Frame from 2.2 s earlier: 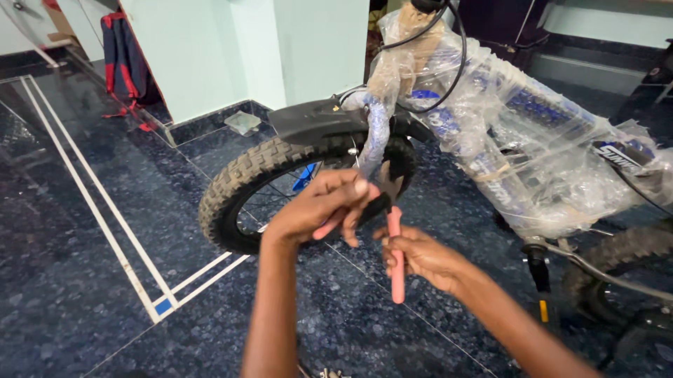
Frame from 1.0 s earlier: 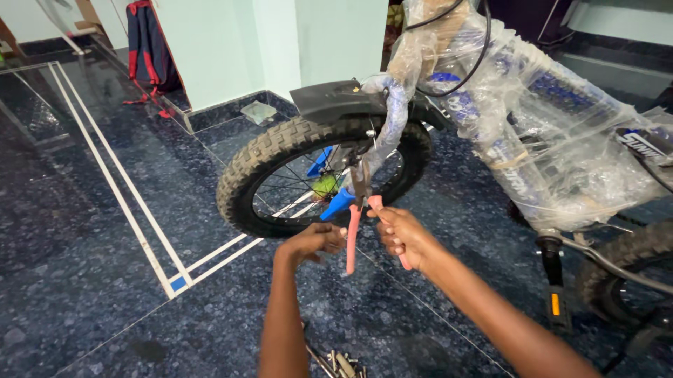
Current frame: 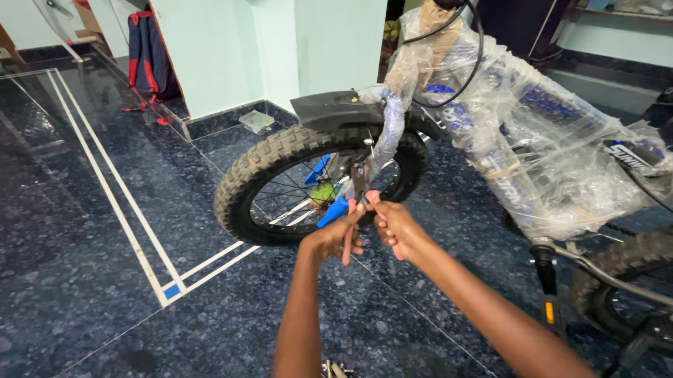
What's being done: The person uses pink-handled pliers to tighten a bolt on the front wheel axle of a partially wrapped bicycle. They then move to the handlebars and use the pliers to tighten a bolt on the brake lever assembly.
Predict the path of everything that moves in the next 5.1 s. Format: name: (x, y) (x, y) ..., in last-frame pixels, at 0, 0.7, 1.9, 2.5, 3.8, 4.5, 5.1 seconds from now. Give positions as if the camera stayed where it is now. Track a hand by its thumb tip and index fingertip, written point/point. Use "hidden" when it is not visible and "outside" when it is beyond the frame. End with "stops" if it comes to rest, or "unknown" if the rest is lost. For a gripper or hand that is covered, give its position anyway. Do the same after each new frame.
pink-handled pliers: (363, 205) (364, 209) (370, 206) (383, 201) (385, 198) stops
left hand: (360, 207)/(360, 230) (373, 206)/(375, 230) (388, 207)/(382, 220) (404, 203)/(384, 219) (385, 192)/(397, 203) (392, 191)/(401, 204) (392, 188)/(400, 200)
right hand: (374, 199)/(368, 211) (381, 206)/(368, 212) (395, 211)/(365, 227) (414, 202)/(376, 217) (413, 199)/(388, 217) (410, 199)/(388, 215) (415, 197)/(390, 210)

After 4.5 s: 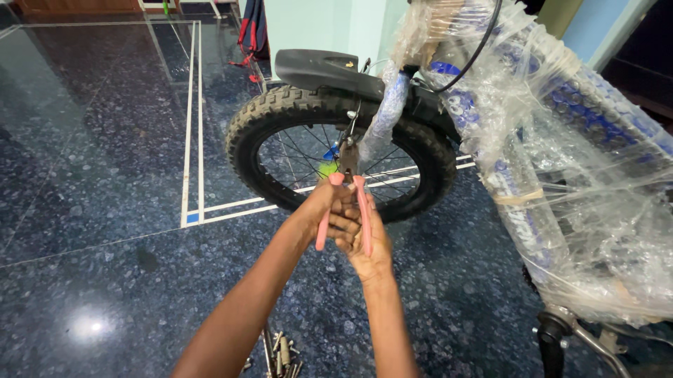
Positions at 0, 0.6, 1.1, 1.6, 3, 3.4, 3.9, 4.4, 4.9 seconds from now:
pink-handled pliers: (347, 188) (348, 185) (344, 192) (344, 194) (342, 193) (343, 196) (346, 200) (329, 231) (310, 263)
left hand: (353, 181)/(365, 200) (355, 178)/(365, 195) (350, 198)/(355, 190) (348, 190)/(359, 189) (357, 186)/(347, 184) (355, 199)/(342, 187) (353, 207)/(349, 189) (340, 234)/(329, 222) (325, 261)/(307, 249)
right hand: (373, 197)/(343, 207) (378, 197)/(344, 201) (361, 209)/(342, 214) (339, 218)/(353, 213) (333, 241)/(356, 197) (317, 238)/(356, 205) (320, 239)/(349, 210) (305, 266)/(313, 250) (299, 294)/(302, 284)

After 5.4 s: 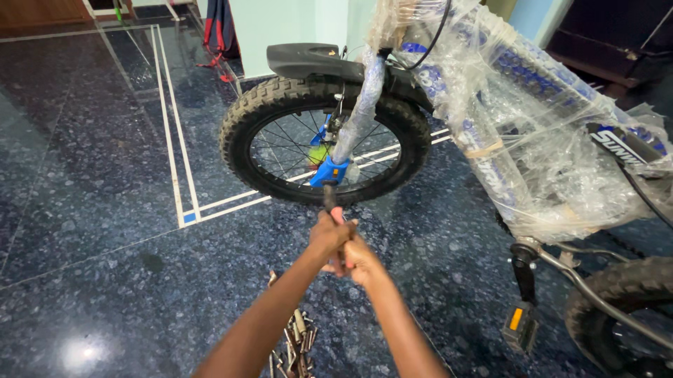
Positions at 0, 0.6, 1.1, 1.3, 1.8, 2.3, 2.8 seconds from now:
pink-handled pliers: (334, 224) (361, 205) (353, 195) stops
left hand: (354, 224)/(327, 218) (360, 209)/(356, 196) (348, 210)/(345, 212) (352, 208)/(348, 215) (352, 206)/(336, 206) (342, 226)/(342, 226) (354, 221)/(353, 223)
right hand: (334, 233)/(333, 219) (366, 207)/(359, 202) (358, 198)/(354, 193) (352, 197)/(349, 189) (352, 196)/(348, 193) (347, 207)/(350, 198) (354, 202)/(353, 194)

